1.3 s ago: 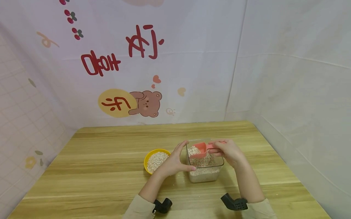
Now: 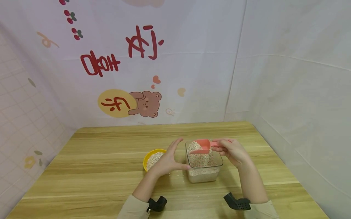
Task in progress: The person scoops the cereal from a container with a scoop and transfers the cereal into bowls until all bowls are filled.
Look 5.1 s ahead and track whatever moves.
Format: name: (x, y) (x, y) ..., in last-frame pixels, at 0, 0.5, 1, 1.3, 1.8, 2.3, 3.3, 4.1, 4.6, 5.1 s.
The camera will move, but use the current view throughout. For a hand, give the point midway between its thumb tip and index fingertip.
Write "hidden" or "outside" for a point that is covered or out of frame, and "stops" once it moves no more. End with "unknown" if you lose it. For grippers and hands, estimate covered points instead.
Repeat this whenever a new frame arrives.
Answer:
pink plastic scoop: (204, 146) (201, 145) (196, 145) (192, 145) (187, 147) (183, 148) (175, 147) (169, 147) stops
left hand: (187, 152) (180, 152) (169, 155) (163, 156) (155, 159) (152, 161) stops
right hand: (214, 142) (212, 143) (208, 143) (203, 143) (198, 145) (194, 145) (184, 142) (174, 142) (172, 141) (175, 139)

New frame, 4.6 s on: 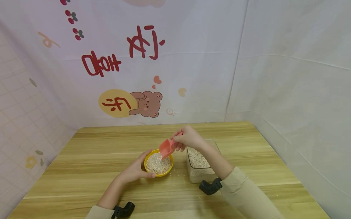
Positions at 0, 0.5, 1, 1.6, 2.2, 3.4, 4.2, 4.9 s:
pink plastic scoop: (169, 146) (171, 145) (173, 146) (175, 146) (183, 144) (203, 142) (204, 150) (205, 153)
right hand: (173, 142) (176, 140) (180, 141) (186, 141) (196, 142) (215, 140) (215, 145) (216, 149)

